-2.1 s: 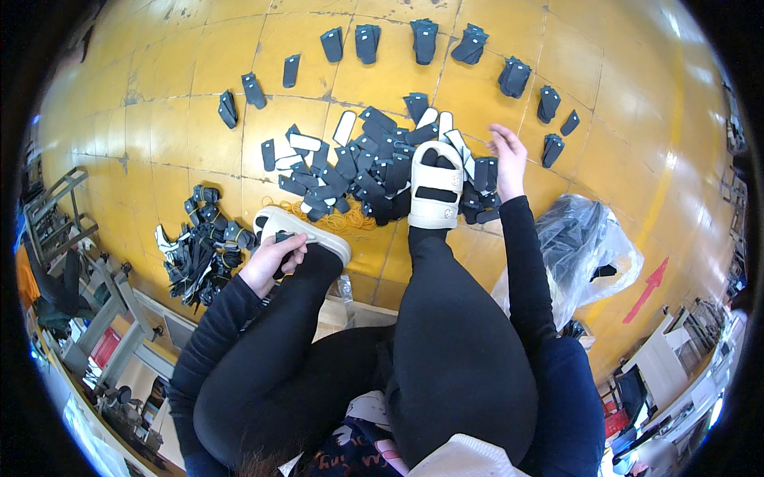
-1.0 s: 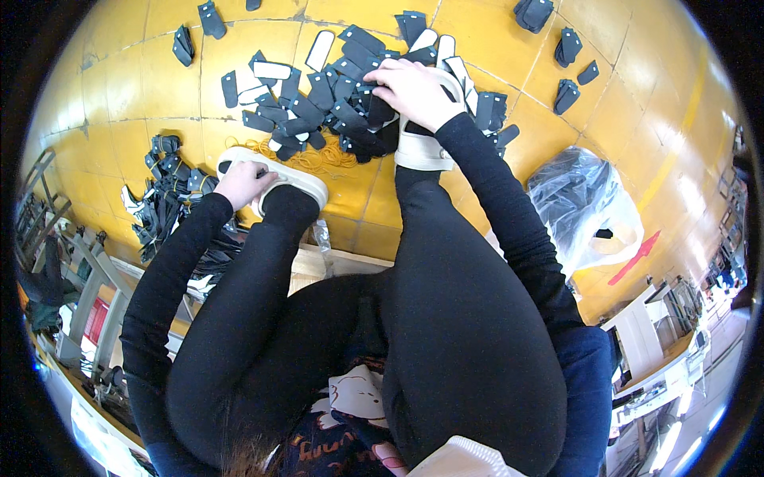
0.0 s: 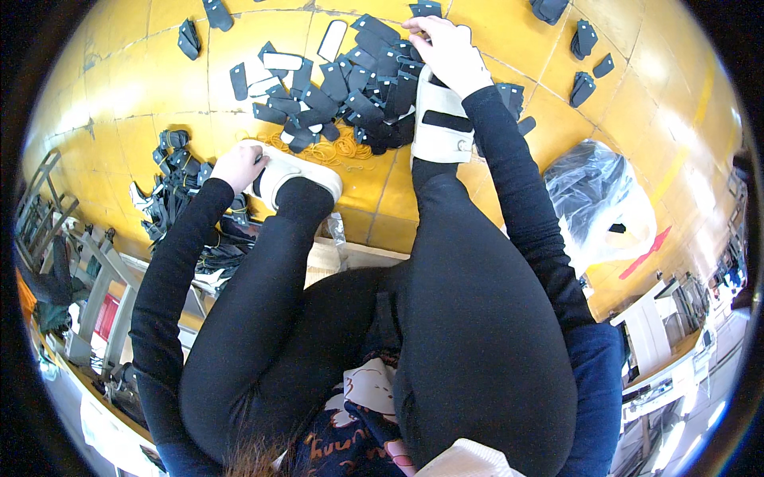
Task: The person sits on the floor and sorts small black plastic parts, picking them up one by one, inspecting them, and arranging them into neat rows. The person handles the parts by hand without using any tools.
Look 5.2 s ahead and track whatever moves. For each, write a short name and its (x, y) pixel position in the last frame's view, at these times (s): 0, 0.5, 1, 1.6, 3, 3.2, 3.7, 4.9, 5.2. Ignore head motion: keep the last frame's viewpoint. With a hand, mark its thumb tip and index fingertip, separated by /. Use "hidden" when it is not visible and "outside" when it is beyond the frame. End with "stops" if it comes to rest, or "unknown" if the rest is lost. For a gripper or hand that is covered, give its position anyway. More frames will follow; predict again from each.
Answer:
right hand: (412, 38)/(405, 27) (387, 53)/(383, 48) (332, 78)/(352, 57) (364, 51)/(371, 47) (357, 57)/(368, 36) (357, 54)/(368, 39) (358, 55)/(359, 49) (361, 47)/(365, 41) (356, 51)/(350, 35)

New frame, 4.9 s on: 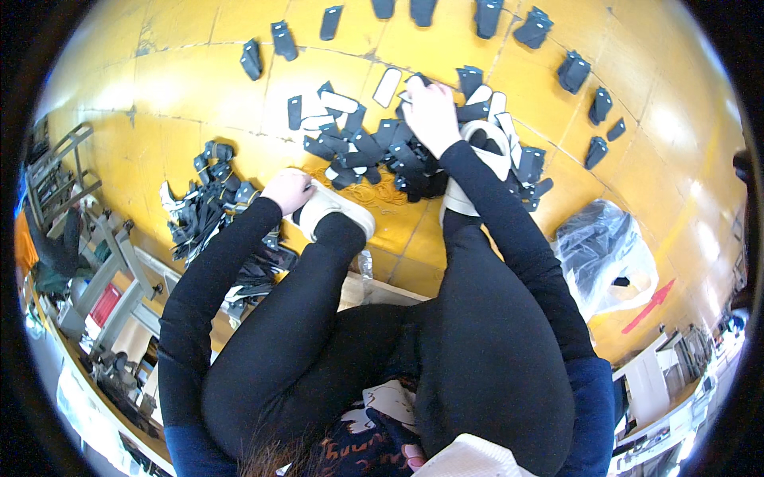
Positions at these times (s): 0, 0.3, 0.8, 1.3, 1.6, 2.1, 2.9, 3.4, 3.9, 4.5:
left hand: (314, 190)/(303, 189) (311, 189)/(299, 190) (308, 188)/(298, 189) (307, 189)/(297, 189) (310, 188)/(298, 190) (310, 189)/(300, 189) (309, 189)/(297, 191) (310, 188)/(299, 189) (372, 167)/(370, 140) (365, 170)/(360, 170)
right hand: (408, 101)/(412, 96) (403, 105)/(399, 89) (402, 99)/(399, 95) (405, 103)/(403, 95) (437, 125)/(435, 116) (439, 135)/(431, 121) (415, 131)/(418, 129) (408, 146)/(408, 143) (383, 146)/(379, 139) (382, 154)/(374, 133)

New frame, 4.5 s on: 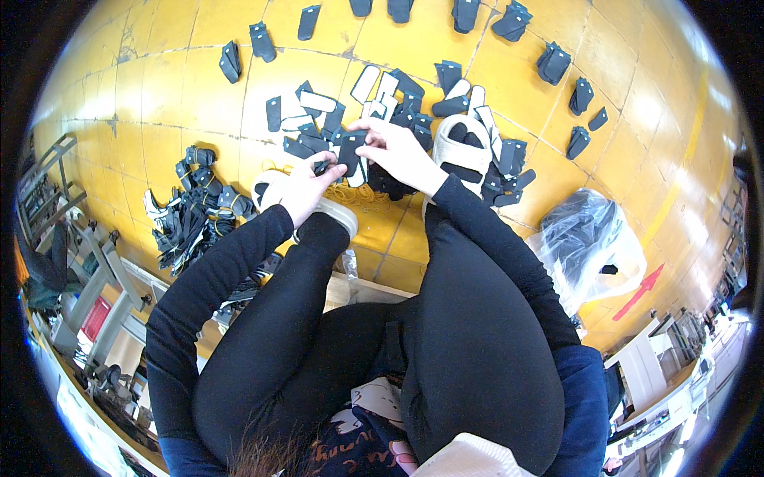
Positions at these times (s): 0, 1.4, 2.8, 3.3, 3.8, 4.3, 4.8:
black flat piece with green sticker: (350, 149) (341, 155) (339, 144) (224, 62) stops
white-backed flat piece: hidden (389, 137) (393, 133) (434, 121) (387, 139) (389, 143) (389, 146)
black flat piece with green sticker: hidden hidden hidden hidden (404, 134) (391, 104) (379, 111)
small dark handheld item: (320, 167) (316, 176) (313, 162) (214, 76) (266, 81) (355, 113) (348, 121)
left hand: (346, 168)/(340, 168) (340, 172)/(336, 178) (338, 163)/(333, 170) (228, 69)/(229, 78) (280, 78)/(281, 75) (383, 121)/(375, 122) (375, 127)/(369, 131)
right hand: (362, 152)/(353, 131) (392, 130)/(392, 121) (398, 129)/(411, 130) (439, 133)/(446, 141) (413, 135)/(406, 126) (399, 140)/(389, 128) (397, 143)/(387, 136)

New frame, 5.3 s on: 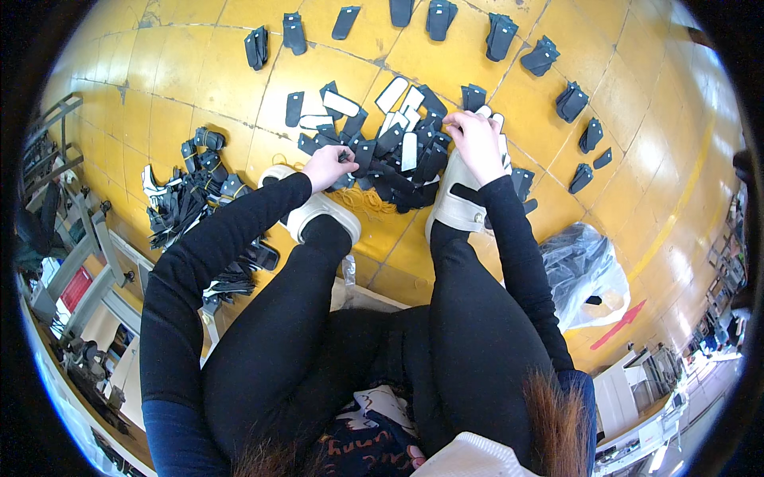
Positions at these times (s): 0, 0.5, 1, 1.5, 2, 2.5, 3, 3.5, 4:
black flat piece with green sticker: hidden hidden (380, 149) (242, 55) (252, 50) stops
black flat piece with green sticker: hidden hidden hidden hidden hidden hidden hidden (432, 140) (405, 145)
small dark handheld item: (345, 156) (356, 155) (356, 155) (223, 72) (230, 67) (363, 132) (346, 147) (343, 154) (370, 150)
left hand: (356, 167)/(349, 165) (368, 168)/(362, 163) (375, 165)/(369, 164) (236, 69)/(235, 66) (244, 68)/(244, 63) (371, 139)/(374, 139) (356, 154)/(357, 155) (354, 161)/(355, 163) (392, 159)/(391, 160)
right hand: (451, 128)/(449, 124) (410, 165)/(406, 160) (389, 182)/(383, 167) (407, 167)/(400, 153) (419, 154)/(414, 141) (454, 146)/(452, 131) (443, 155)/(446, 134) (440, 146)/(441, 138) (423, 146)/(419, 132)

